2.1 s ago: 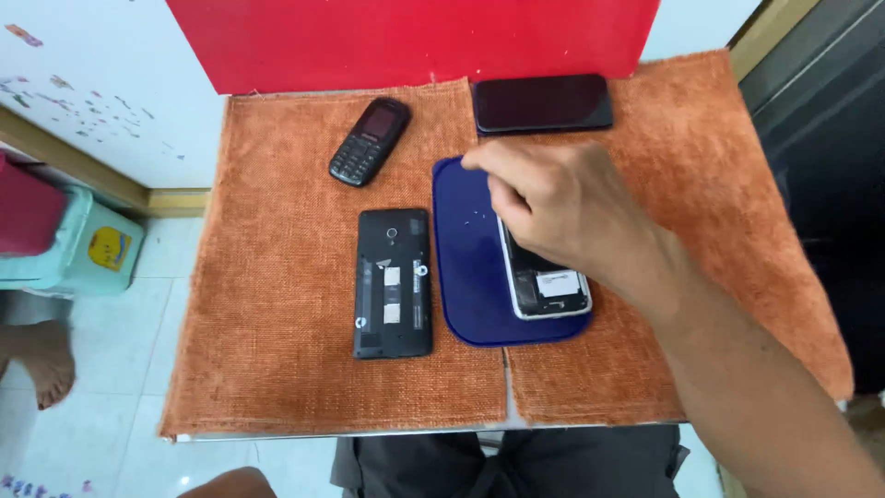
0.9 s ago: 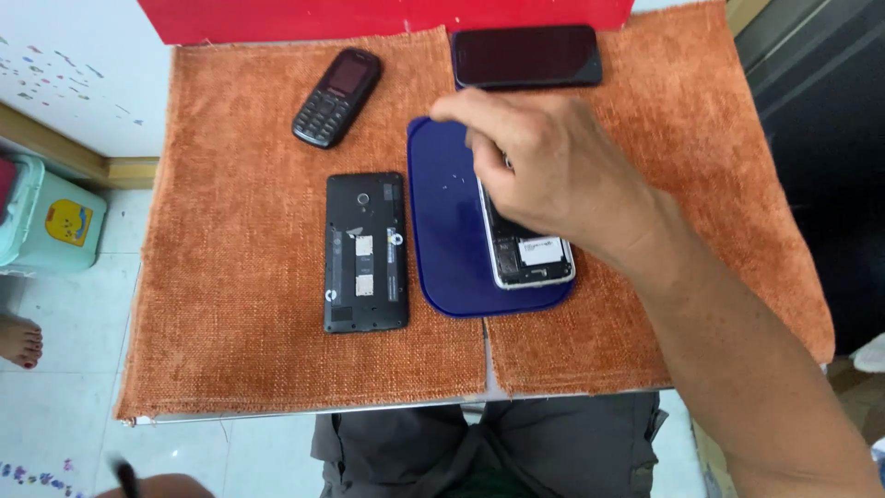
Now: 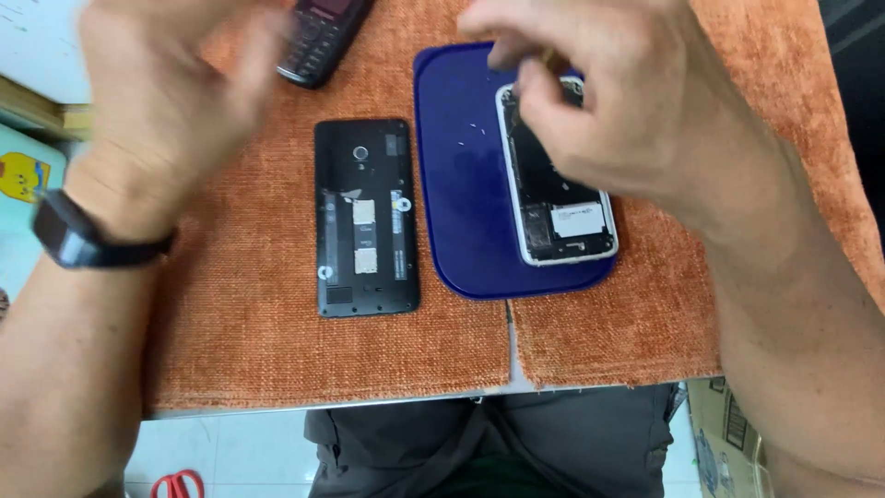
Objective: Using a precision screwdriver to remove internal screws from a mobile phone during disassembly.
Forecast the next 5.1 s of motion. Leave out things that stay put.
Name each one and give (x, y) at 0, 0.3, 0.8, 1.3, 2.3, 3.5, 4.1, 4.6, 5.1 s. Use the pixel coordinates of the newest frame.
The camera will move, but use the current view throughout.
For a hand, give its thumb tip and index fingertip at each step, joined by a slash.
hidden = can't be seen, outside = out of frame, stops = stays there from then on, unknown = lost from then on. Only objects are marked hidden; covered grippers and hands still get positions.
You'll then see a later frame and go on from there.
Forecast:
left hand: (291, 34)/(302, 59) (456, 209)/(439, 187) (521, 344)/(521, 325) (575, 429)/(541, 367) (594, 388)/(611, 354) (592, 393)/(603, 356) (595, 391)/(609, 353) stops
right hand: (544, 44)/(485, 31) (538, 40)/(469, 18) (524, 19)/(479, 1) (559, 29)/(494, 11) (533, 23)/(527, 48) (532, 33)/(536, 53) (557, 36)/(539, 62) (555, 36)/(517, 22) (537, 33)/(498, 7)

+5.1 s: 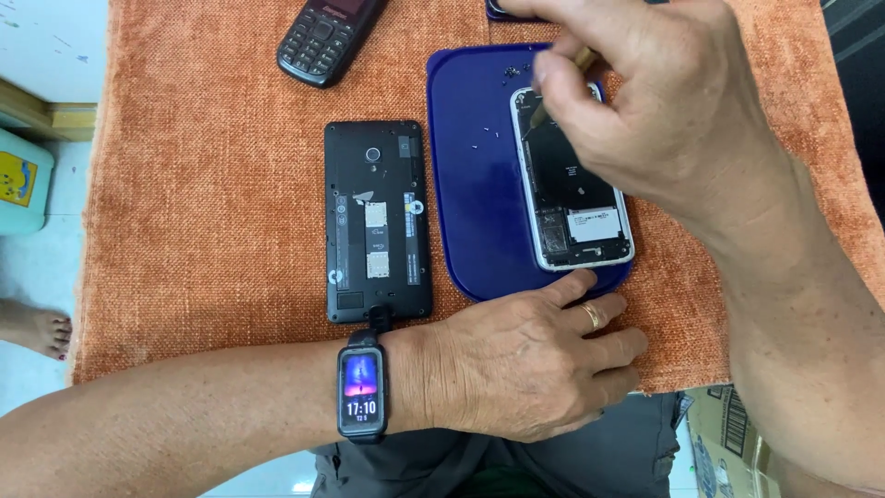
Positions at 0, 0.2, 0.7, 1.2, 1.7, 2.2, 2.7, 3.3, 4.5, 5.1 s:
gold precision screwdriver: (568, 76) (571, 75) (574, 77) (575, 76) (570, 75) (569, 78) (566, 76) (567, 78) (578, 53) (568, 54)
left hand: (617, 401)/(629, 367) (613, 402)/(633, 367) (613, 402)/(629, 366) (615, 401)/(624, 366) (614, 402)/(626, 366) (615, 400)/(625, 366) (616, 399)/(626, 365) (614, 399)/(629, 366) (605, 385)/(634, 367) (606, 379)/(623, 364)
right hand: (560, 40)/(523, 13) (563, 34)/(584, 62) (559, 26)/(552, 21) (551, 32)/(578, 42) (567, 41)/(534, 10) (545, 36)/outside (563, 37)/(531, 13) (557, 40)/(594, 71) (543, 63)/(532, 9) (549, 40)/outside

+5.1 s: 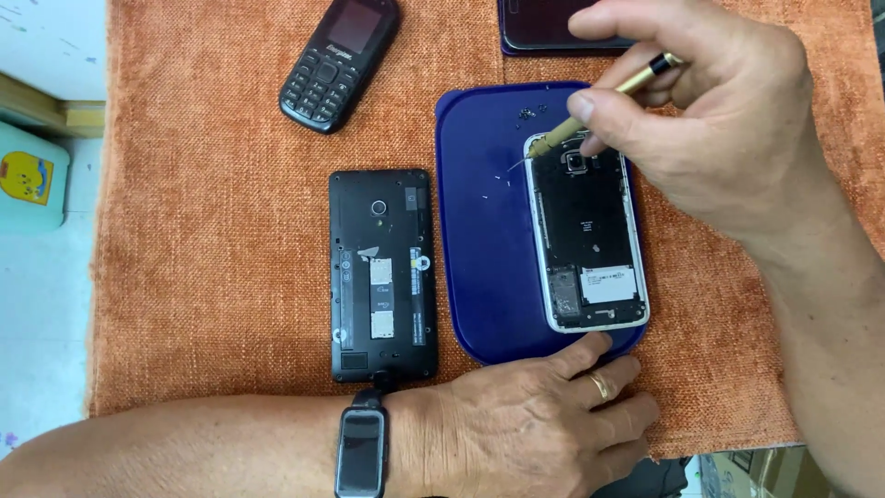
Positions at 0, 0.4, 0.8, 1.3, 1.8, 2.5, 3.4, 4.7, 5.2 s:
gold precision screwdriver: (592, 112) (586, 125) (675, 173) (671, 208) (677, 209) (674, 211) (680, 209) (641, 274) (621, 257)
left hand: (618, 457)/(636, 434) (620, 463)/(643, 434) (629, 459)/(644, 440) (629, 462)/(654, 444) stops
right hand: (571, 95)/(575, 25) (570, 104)/(565, 43) (666, 148)/(678, 80) (674, 192)/(682, 115) (670, 186)/(676, 123) (664, 193)/(670, 127) (669, 187)/(675, 123) (645, 270)/(598, 242) (606, 241)/(575, 209)

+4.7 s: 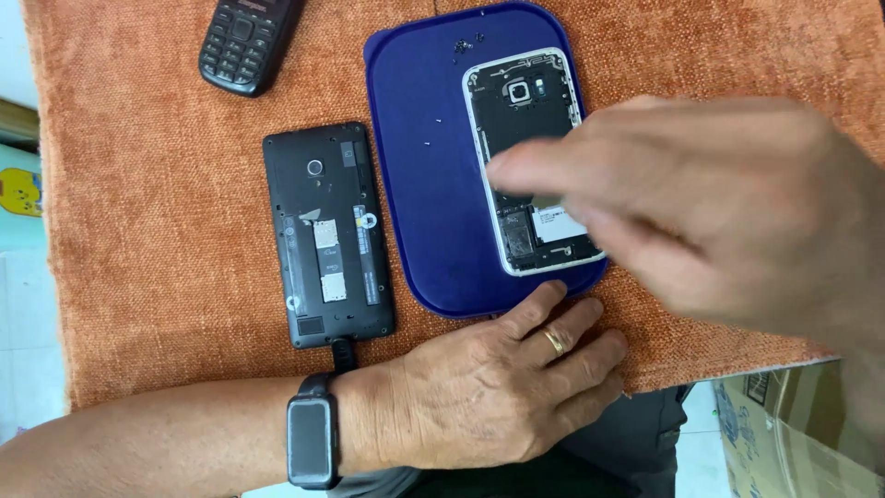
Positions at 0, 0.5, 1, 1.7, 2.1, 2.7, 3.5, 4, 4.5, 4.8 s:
gold precision screwdriver: (564, 198) (546, 183) (561, 199) (565, 186) (548, 189) (550, 185) (550, 176) (551, 181) (545, 167) (541, 158)
right hand: (574, 195)/(510, 167) (530, 168)/(488, 136) (505, 162)/(508, 171) (516, 165)/(485, 149) (530, 165)/(493, 163) (523, 174)/(482, 157) (521, 156)/(503, 141) (538, 173)/(510, 138) (516, 136)/(588, 175) (515, 120)/(569, 160)

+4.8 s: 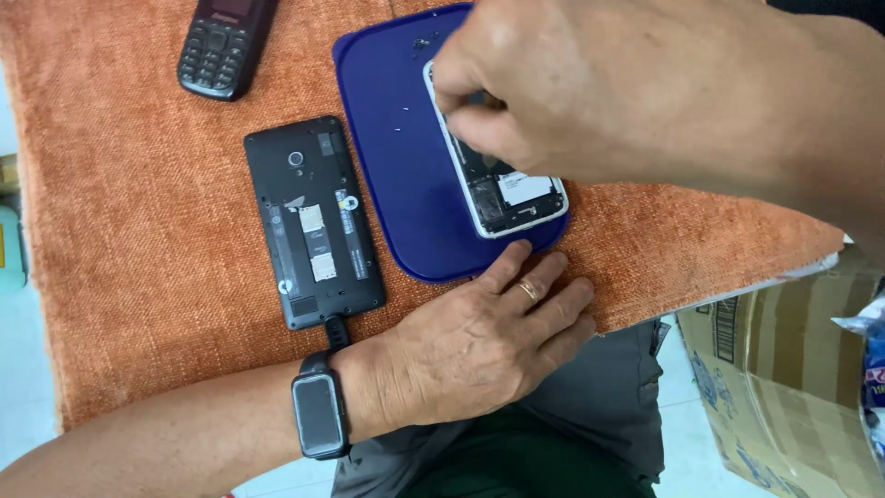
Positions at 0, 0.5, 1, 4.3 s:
opened white-framed smartphone: (495, 144) (495, 144) (495, 144) (453, 123)
left hand: (557, 337)/(591, 316) (553, 342)/(588, 318) (557, 341)/(594, 318) (374, 472)/(402, 416)
right hand: (466, 87)/(516, 115) (486, 98)/(430, 88) (496, 94)/(514, 137) (465, 97)/(505, 106)

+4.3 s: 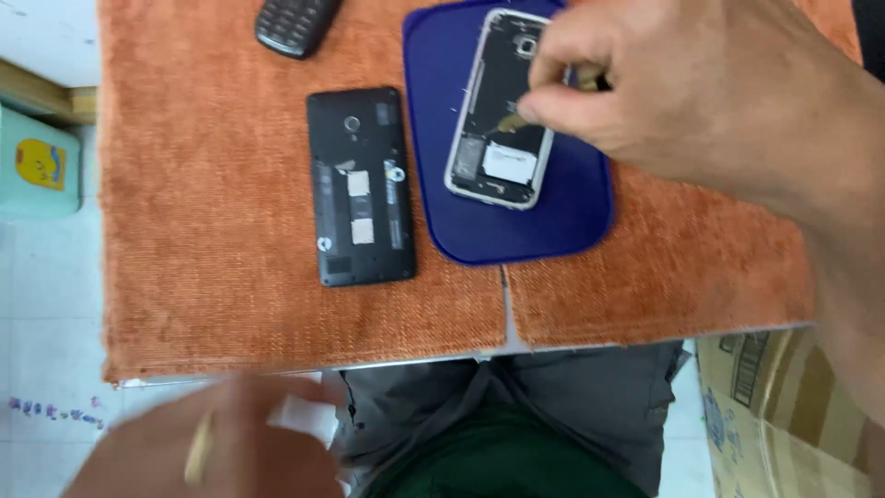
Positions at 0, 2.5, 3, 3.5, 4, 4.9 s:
gold precision screwdriver: (560, 97) (582, 100) (565, 115) (569, 112) (578, 101) (582, 103)
opened white-framed smartphone: (507, 109) (545, 120) stops
left hand: (385, 415)/(417, 372) (553, 279)/(543, 230) (554, 282)/(544, 233) (553, 282)/(544, 233) (551, 284)/(543, 233) (559, 283)/(547, 248)
right hand: (524, 85)/(562, 99) (567, 114)/(518, 65) (548, 103)/(525, 58) (552, 119)/(511, 75) (546, 107)/(523, 62) (521, 98)/(519, 50)

